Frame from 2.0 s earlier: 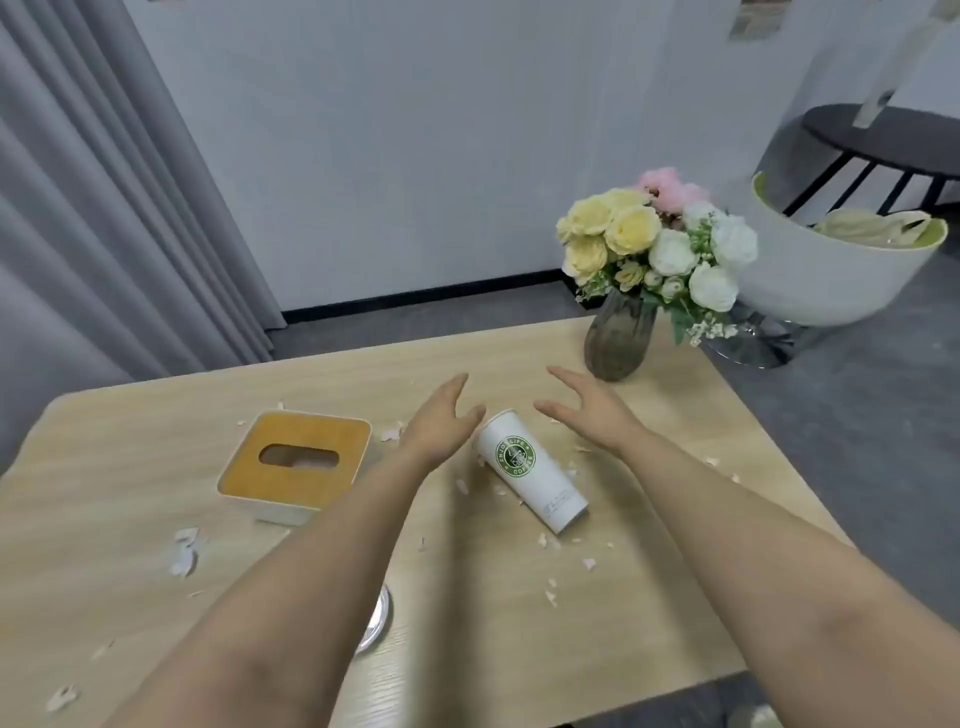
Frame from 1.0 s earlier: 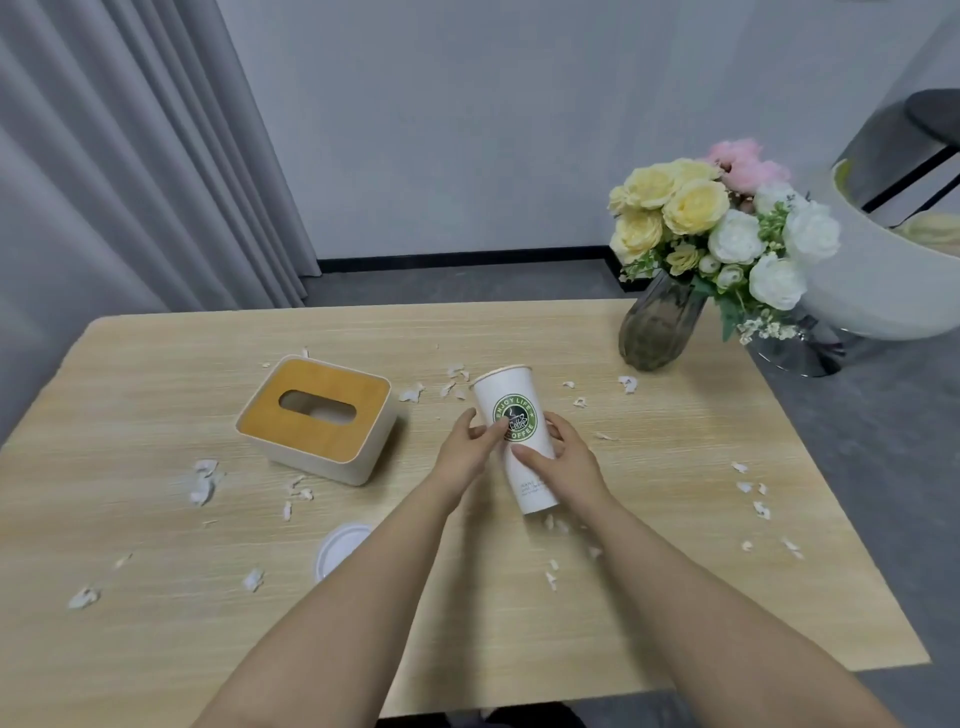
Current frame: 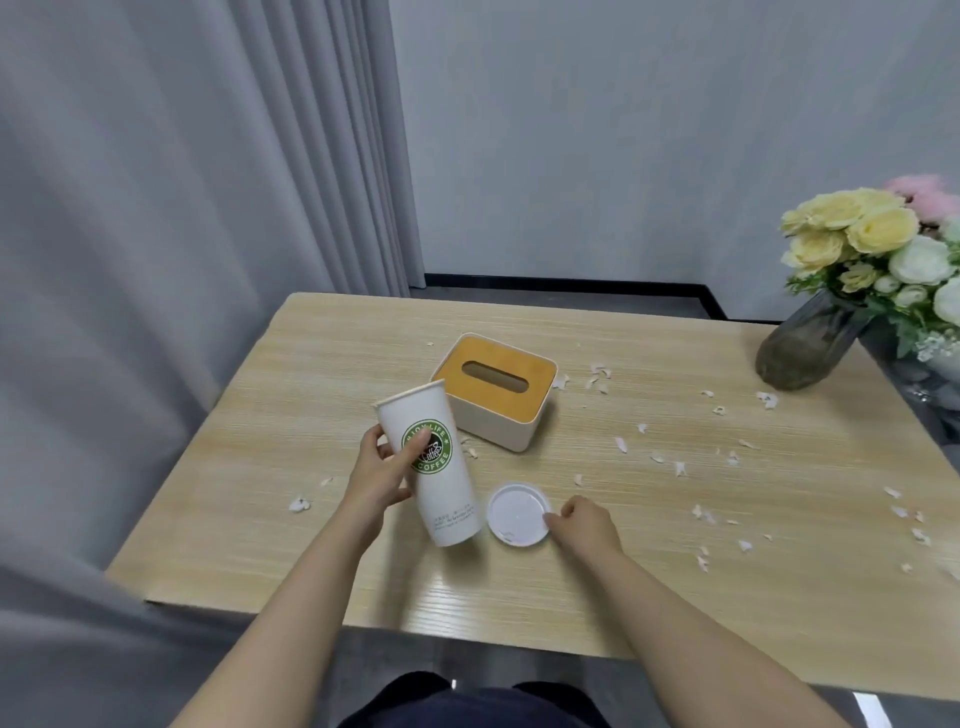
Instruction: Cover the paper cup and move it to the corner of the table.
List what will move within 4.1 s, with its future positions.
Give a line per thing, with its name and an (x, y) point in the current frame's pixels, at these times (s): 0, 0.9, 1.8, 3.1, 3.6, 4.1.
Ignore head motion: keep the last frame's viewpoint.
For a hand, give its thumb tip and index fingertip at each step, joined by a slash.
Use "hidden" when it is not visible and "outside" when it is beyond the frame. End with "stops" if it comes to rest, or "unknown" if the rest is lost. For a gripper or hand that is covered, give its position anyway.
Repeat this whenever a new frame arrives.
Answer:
white paper cup with green logo: (434, 464) (451, 474) (447, 452) (478, 444) (498, 445) (490, 464)
white plastic cup lid: (519, 515) (514, 412) (470, 372) (496, 377) (519, 395) (505, 413)
left hand: (426, 433)/(399, 423) (477, 451)/(449, 409) (471, 436)/(460, 388) (507, 434)/(477, 378) (524, 451)/(501, 388) (506, 460)/(497, 408)
right hand: (547, 514)/(561, 518) (543, 410)/(550, 412) (477, 384)/(490, 351) (502, 387)/(524, 361) (516, 416)/(552, 380) (496, 438)/(532, 393)

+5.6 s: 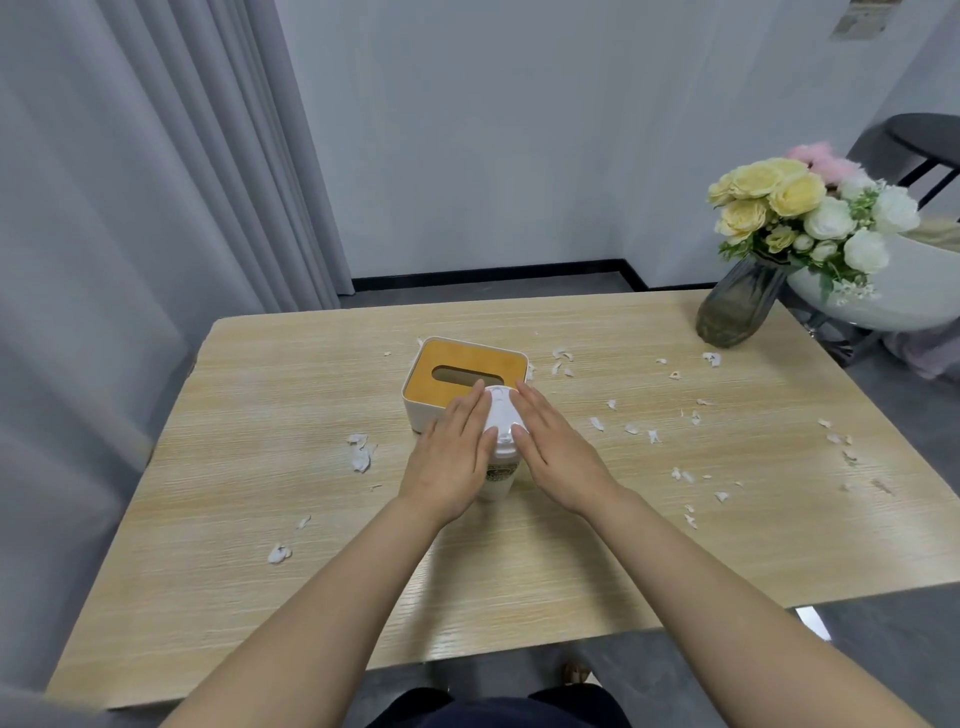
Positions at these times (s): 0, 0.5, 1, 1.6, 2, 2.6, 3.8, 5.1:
white paper cup with green logo: (499, 476) (501, 466) (501, 464) (499, 470) (498, 468) (446, 454) (224, 324) (222, 310)
white plastic cup lid: (501, 414) (500, 415) (500, 417) (499, 414) (497, 416) (435, 396) (198, 269) (198, 263)
left hand: (490, 426)/(486, 387) (489, 431)/(485, 392) (491, 429)/(487, 392) (497, 425)/(477, 388) (491, 428)/(488, 401) (439, 403)/(436, 384) (176, 276)/(186, 276) (166, 268)/(162, 266)
right hand: (514, 424)/(511, 388) (510, 423)/(509, 389) (510, 424)/(508, 390) (512, 427)/(511, 391) (509, 425)/(516, 388) (443, 403)/(439, 377) (196, 266)/(196, 251) (198, 251)/(213, 249)

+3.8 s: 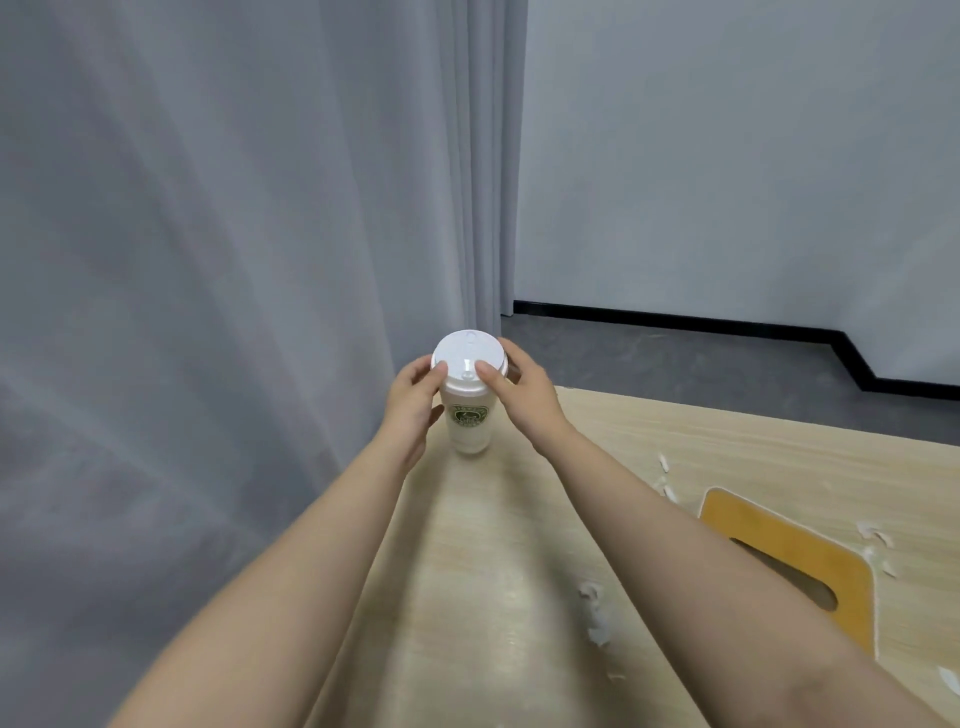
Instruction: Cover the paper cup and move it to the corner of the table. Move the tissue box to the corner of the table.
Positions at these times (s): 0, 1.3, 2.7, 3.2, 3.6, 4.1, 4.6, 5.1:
white paper cup with green logo: (470, 414) (450, 375) stops
white plastic cup lid: (468, 359) (446, 327) stops
white tissue box with wooden top: (775, 581) (775, 581) (775, 581) (763, 580) (741, 516) (599, 421) (534, 406) (529, 413)
left hand: (445, 364)/(450, 360) (418, 333)/(408, 323) (710, 521)/(675, 489) (724, 566)/(703, 532) (711, 516)/(689, 482) (567, 447)/(567, 415) (508, 428)/(509, 403) (505, 427)/(507, 404)
right hand: (475, 363)/(476, 343) (454, 321)/(462, 312) (793, 517)/(800, 482) (821, 590)/(841, 567) (818, 517)/(833, 492) (657, 392)/(662, 374) (573, 367)/(577, 351) (570, 370)/(578, 354)

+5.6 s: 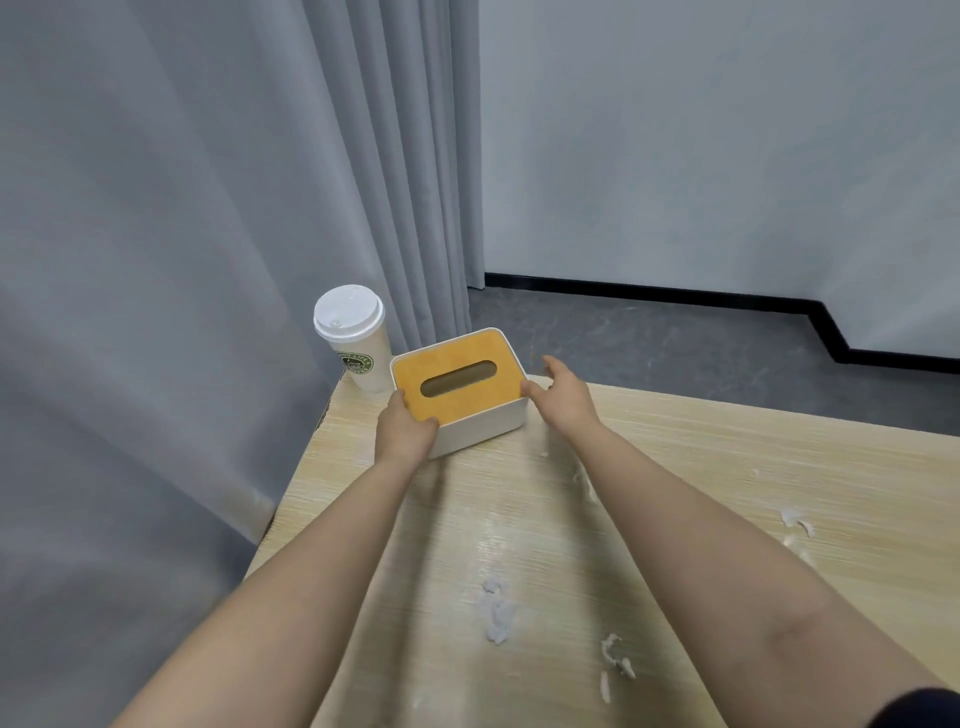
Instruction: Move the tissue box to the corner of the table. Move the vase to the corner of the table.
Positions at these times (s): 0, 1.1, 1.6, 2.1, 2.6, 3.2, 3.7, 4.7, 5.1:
white tissue box with wooden top: (459, 390) (480, 404) stops
glass vase with flowers: outside outside outside outside outside outside (785, 537) (350, 491) (342, 452)
left hand: (432, 418)/(410, 392) outside/(911, 522) outside outside outside outside (780, 614)/(752, 521) (373, 546)/(335, 486) (366, 498)/(326, 441)
right hand: (524, 379)/(547, 354) outside outside outside outside outside (772, 562)/(814, 522) (332, 520)/(365, 469) (323, 477)/(360, 420)

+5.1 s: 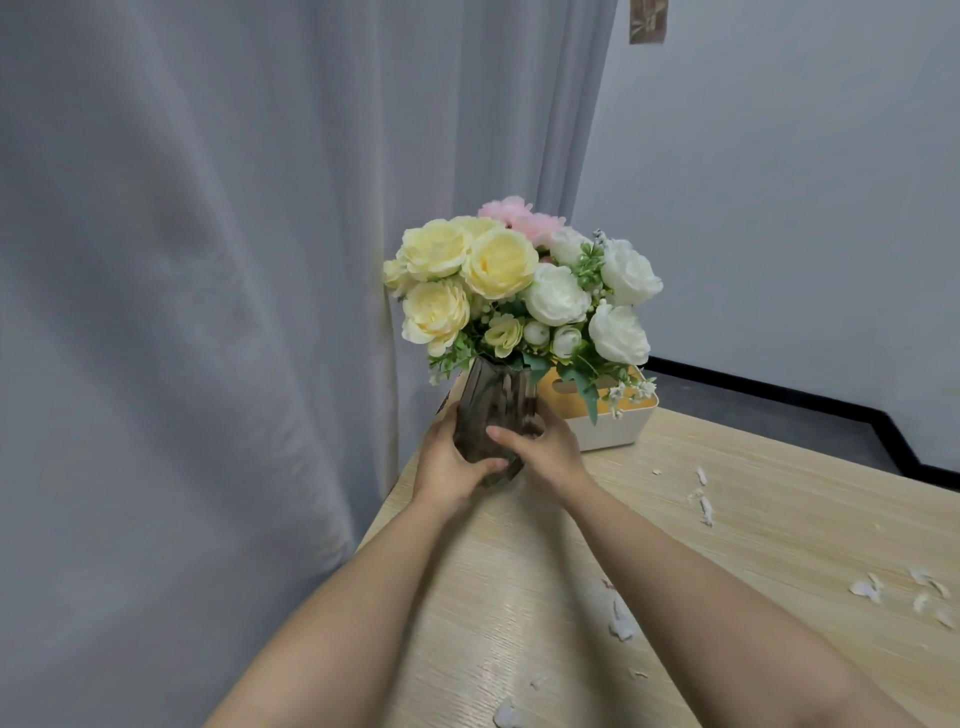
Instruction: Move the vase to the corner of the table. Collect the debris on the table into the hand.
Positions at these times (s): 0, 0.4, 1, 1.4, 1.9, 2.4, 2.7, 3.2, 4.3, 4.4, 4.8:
glass vase with flowers: (494, 419) (488, 420) (490, 434) (489, 439) (502, 449) stops
long thin white paper scrap: (701, 476) (701, 476) (701, 476) (701, 476) (701, 476) (701, 476) (701, 476) (701, 476) (695, 474) (701, 466) (668, 555)
left hand: (515, 462)/(470, 412) (503, 463)/(453, 405) (507, 475)/(460, 421) (500, 478)/(456, 426) (488, 480)/(459, 461) (628, 550)/(630, 539) (709, 606)/(731, 590) (658, 565)/(696, 566) (630, 539)/(656, 537) (627, 535)/(653, 533) (646, 524)/(675, 519)
right hand: (484, 432)/(512, 394) (476, 434)/(510, 390) (478, 452)/(505, 411) (480, 458)/(505, 417) (529, 505)/(551, 452) (715, 583)/(712, 524) (819, 621)/(805, 567) (790, 606)/(786, 583) (706, 474)/(696, 474) (706, 468)/(695, 466) (671, 560)/(662, 551)

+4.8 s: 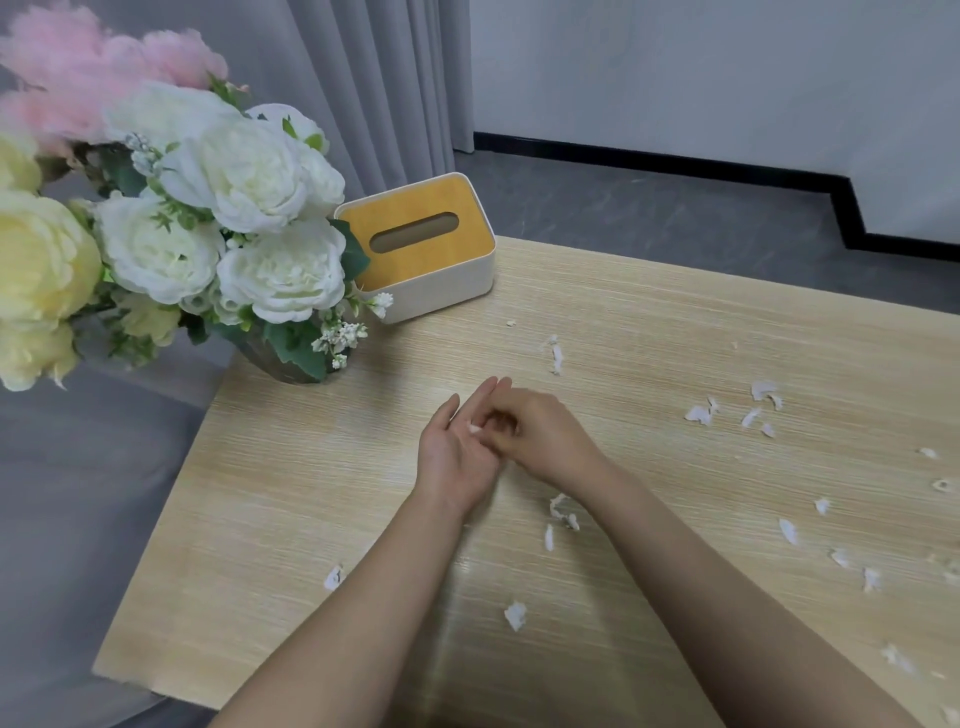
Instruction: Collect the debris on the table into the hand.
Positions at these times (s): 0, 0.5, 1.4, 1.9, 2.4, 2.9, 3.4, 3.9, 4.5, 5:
long thin white paper scrap: (475, 429) (466, 443) (458, 446) (466, 457) (467, 458) (458, 462) (454, 506) (427, 589) (352, 584) (329, 580)
tiny white paper scrap: (510, 323) (510, 323) (474, 398) (483, 448) (485, 449) (475, 452) (475, 496) hidden hidden hidden
small white paper scrap: (557, 357) (557, 357) (557, 357) (557, 357) (552, 348) (540, 346) (473, 458) (421, 585) (359, 574) (340, 570)
crumpled white paper scrap: (333, 576) (333, 576) (333, 576) (333, 576) (333, 576) (333, 576) (333, 576) (333, 576) (357, 555) (338, 550)
left hand: (464, 396)/(503, 383) (462, 411)/(496, 398) (454, 419)/(484, 400) (472, 428)/(500, 410) (471, 426)/(506, 411) (462, 433)/(492, 416) (455, 471)/(483, 462) (434, 546)/(456, 536) (358, 540)/(389, 523) (339, 535)/(370, 523)
right hand: (478, 434)/(472, 425) (527, 357)/(524, 348) (478, 394)/(472, 393) (538, 384)/(536, 376) (559, 350)/(553, 348) (548, 345)/(544, 345) (479, 455)/(469, 452) (430, 577)/(422, 568) (460, 493)/(460, 434) (449, 476)/(446, 471)

